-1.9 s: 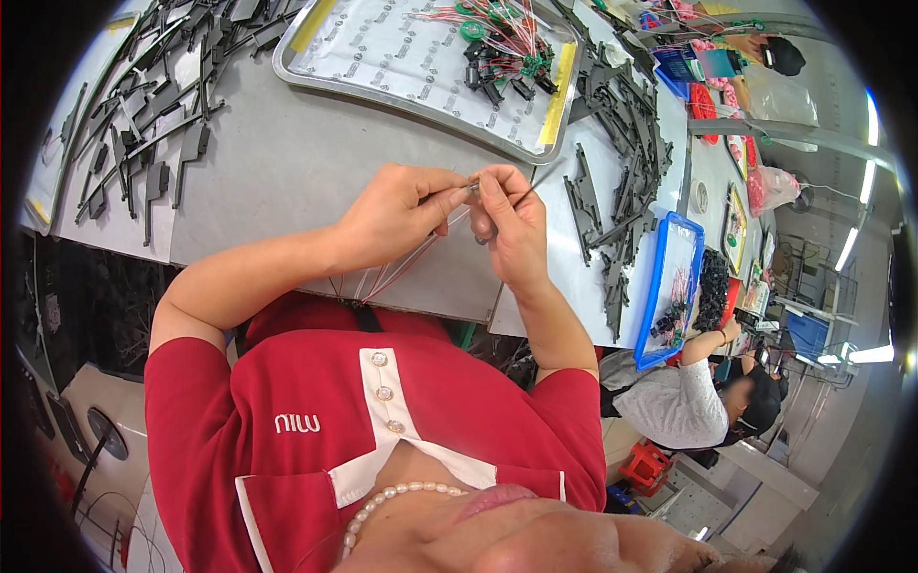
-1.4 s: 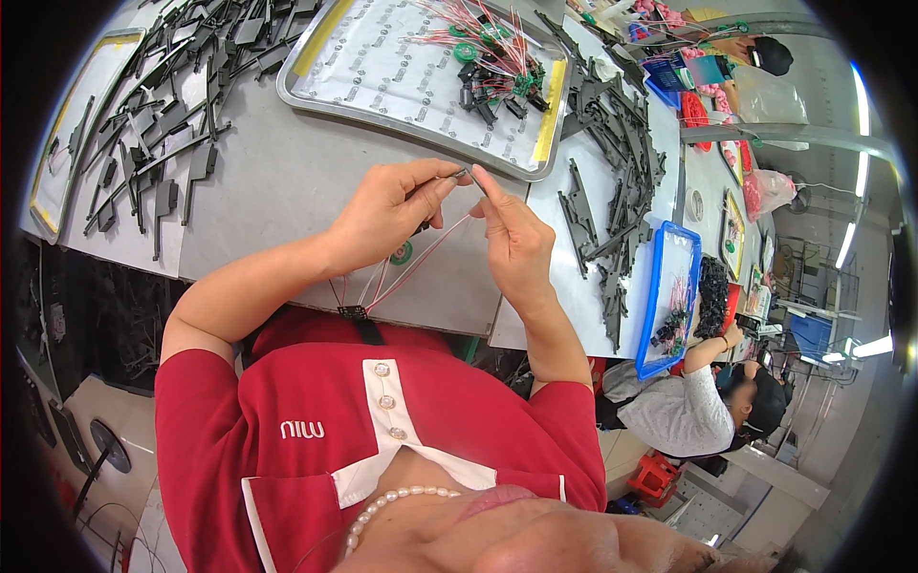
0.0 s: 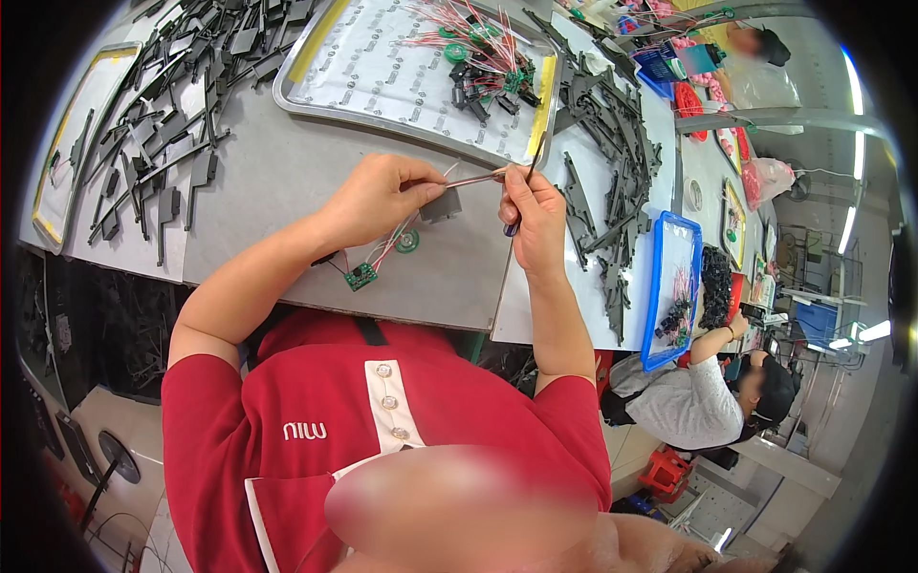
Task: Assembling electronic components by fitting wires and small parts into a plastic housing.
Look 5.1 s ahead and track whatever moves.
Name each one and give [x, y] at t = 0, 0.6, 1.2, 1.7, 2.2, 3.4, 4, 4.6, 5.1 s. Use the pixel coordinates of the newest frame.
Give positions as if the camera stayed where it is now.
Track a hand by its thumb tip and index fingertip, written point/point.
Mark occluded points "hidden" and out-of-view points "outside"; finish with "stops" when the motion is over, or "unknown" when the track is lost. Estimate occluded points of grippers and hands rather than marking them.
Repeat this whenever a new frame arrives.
dark grey plastic rod with rectangular tab: [442, 198] [430, 217] [426, 217] [430, 213] [427, 214] [434, 217] [432, 215] [433, 213] [447, 174]
small blue-handled screwdriver: [524, 193] hidden hidden hidden hidden hidden hidden [536, 224] [513, 183]
left hand: [437, 190]/[437, 186] [425, 207]/[433, 202] [427, 207]/[430, 199] [428, 202]/[430, 195] [425, 204]/[430, 197] [429, 203]/[435, 201] [428, 205]/[430, 199] [428, 203]/[432, 200] [445, 181]/[451, 151]
right hand: [513, 170]/[497, 173] [460, 209]/[458, 199] [458, 217]/[447, 201] [474, 217]/[456, 187] [500, 223]/[461, 199] [496, 218]/[466, 201] [495, 220]/[463, 204] [474, 230]/[462, 214] [494, 174]/[496, 155]

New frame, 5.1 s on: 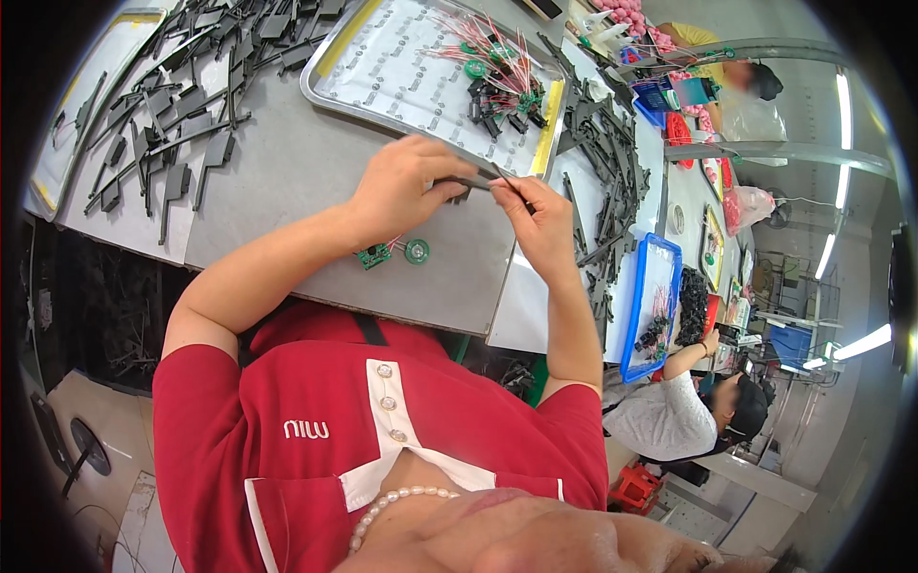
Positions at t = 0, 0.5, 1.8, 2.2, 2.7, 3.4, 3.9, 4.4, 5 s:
dark grey plastic rod with rectangular tab: [459, 183] [489, 127] [484, 166] [503, 122] [489, 155] [444, 228] [430, 238] stops
green circuit board with wires, speaker and battery holder: [373, 256] [413, 217] [455, 225] [471, 183] [446, 200] [462, 211] [456, 218] [458, 219] [462, 214]
small blue-handled screwdriver: [519, 196] [552, 193] [556, 219] [569, 269] [564, 244] [539, 201] [528, 203] [513, 198] [519, 197]
left hand: [457, 189]/[466, 162] [465, 174]/[436, 106] [494, 175]/[512, 164] [476, 163]/[550, 91] [495, 155]/[523, 54] [484, 196]/[493, 211] [477, 213]/[469, 228] [472, 217]/[469, 228] [471, 209]/[466, 227]
right hand: [503, 187]/[506, 170] [536, 171]/[531, 165] [518, 196]/[529, 167] [508, 280]/[516, 269] [508, 247]/[508, 235] [506, 186]/[512, 186] [490, 195]/[494, 199] [480, 196]/[483, 200] [485, 194]/[478, 188]

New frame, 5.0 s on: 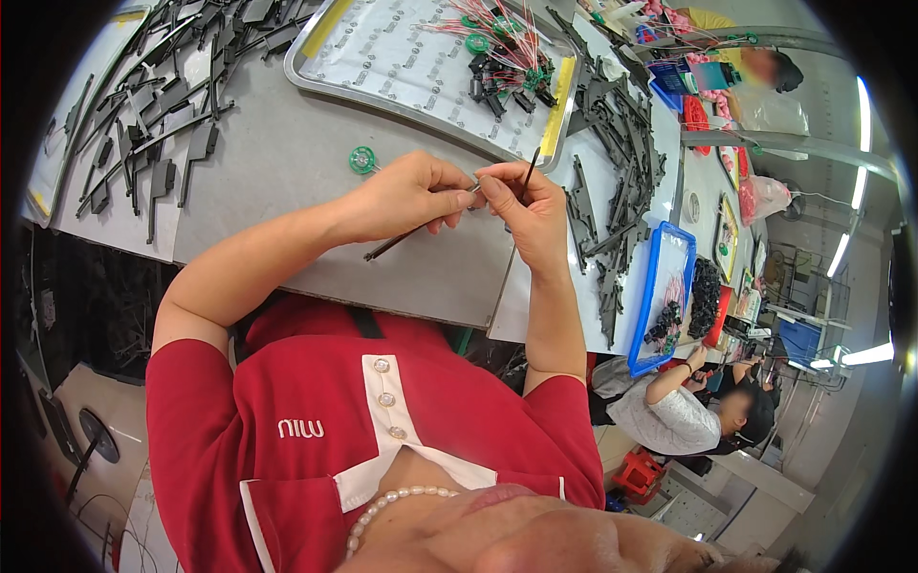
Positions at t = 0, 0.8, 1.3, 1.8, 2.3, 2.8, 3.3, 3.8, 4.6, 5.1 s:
dark grey plastic rod with rectangular tab: [419, 226] [416, 202] [418, 195] [412, 203] [462, 165] [458, 163] [457, 163] stops
green circuit board with wires, speaker and battery holder: [462, 201] [466, 196] [464, 195] [461, 191] [447, 190] [387, 240] [385, 242] stops
small blue-handled screwdriver: [525, 183] [515, 176] [527, 180] [540, 184] [553, 188] [526, 201] [525, 205] [492, 215] [510, 215] [496, 222]
left hand: [471, 196]/[466, 215] [462, 169]/[465, 185] [462, 169]/[456, 184] [463, 174]/[462, 181] [470, 186]/[469, 174] [467, 180]/[473, 169] [464, 183]/[465, 175] [467, 184]/[456, 183] stops
right hand: [487, 179]/[479, 173] [500, 177]/[491, 143] [489, 190]/[479, 147] [484, 171]/[478, 145] [541, 158]/[531, 151] [497, 179]/[496, 167] [496, 186]/[494, 175] [505, 197]/[484, 185] [492, 194]/[485, 180] [500, 199]/[485, 186]

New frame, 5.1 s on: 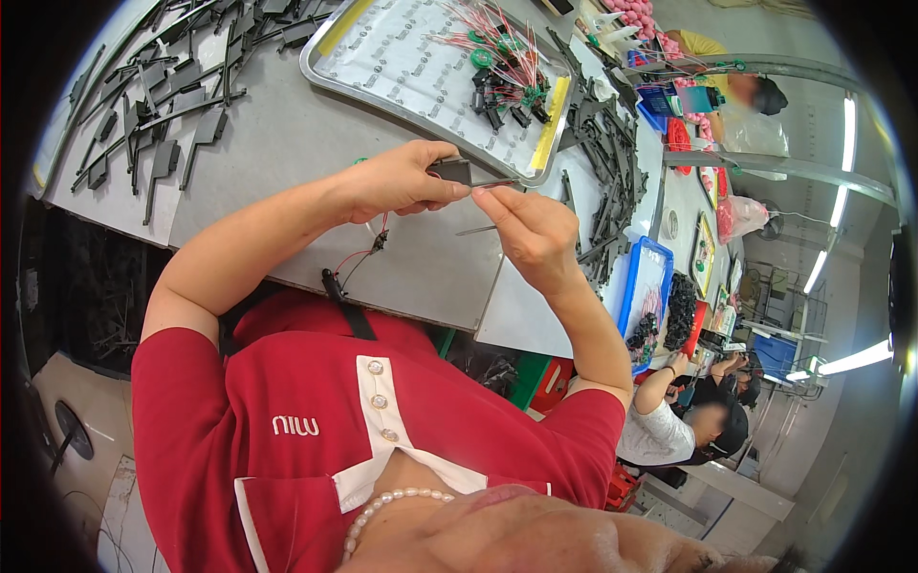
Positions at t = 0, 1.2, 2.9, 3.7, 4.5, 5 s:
dark grey plastic rod with rectangular tab: [453, 173] [445, 175] [505, 142] [494, 148] [466, 163] [449, 129]
green circuit board with wires, speaker and battery holder: [379, 241] [375, 246] [414, 208] [458, 157] [414, 261] [384, 236]
small blue-handled screwdriver: [492, 228] [543, 197] [510, 192] [534, 213] [595, 223] [608, 216]
long dark grey contoured plastic housing: [560, 240] [560, 240] [560, 240] [560, 240] [560, 240] [579, 210]
left hand: [467, 193]/[460, 189] [449, 194]/[444, 190] [471, 149]/[468, 128] [445, 160]/[465, 150] [459, 125]/[484, 139] [469, 141]/[472, 125]
right hand: [496, 207]/[484, 193] [503, 200]/[480, 179] [492, 178]/[489, 165] [507, 187]/[498, 172] [584, 228]/[586, 223] [599, 211]/[604, 209]

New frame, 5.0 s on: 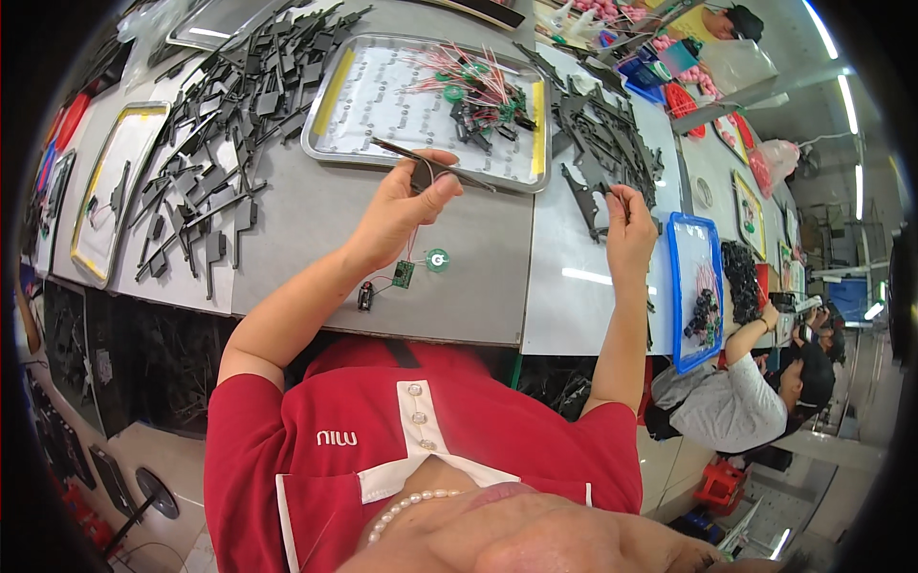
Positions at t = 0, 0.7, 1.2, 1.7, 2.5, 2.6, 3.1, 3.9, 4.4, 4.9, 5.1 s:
dark grey plastic rod with rectangular tab: [430, 169] [433, 188] [431, 191] [433, 197] [436, 199] [435, 197] [440, 207] [478, 212] [476, 213] [451, 221] [443, 205]
green circuit board with wires, speaker and battery holder: [403, 274] [405, 278] [407, 282] [411, 276] [417, 274] [417, 272] [416, 284] [413, 282] [410, 276] [392, 295] [388, 280]
small blue-handled screwdriver: [617, 201] [528, 237] [527, 247] [539, 236] [541, 238] [534, 235] [540, 232] [522, 181] [509, 214] [489, 238] [493, 233]
long dark grey contoured plastic housing: [585, 203] [440, 193] [440, 196] [435, 204] [433, 207] [432, 206] [440, 213] [492, 218] [488, 206] [456, 212] [449, 200]
left hand: [446, 174]/[452, 159] [453, 196]/[465, 177] [455, 204]/[468, 186] [439, 214]/[459, 185] [437, 213]/[457, 185] [436, 215]/[457, 188] [448, 221]/[463, 196] [472, 226]/[463, 239] [465, 222]/[460, 241] [457, 204]/[468, 187] [443, 182]/[452, 173]
right hand: [607, 199]/[611, 195] [501, 205]/[506, 190] [501, 211]/[506, 197] [496, 217]/[517, 204] [497, 217]/[515, 210] [496, 217]/[509, 205] [489, 225]/[497, 212] [496, 158]/[479, 174] [492, 197]/[481, 206] [451, 231]/[461, 218] [458, 227]/[465, 215]

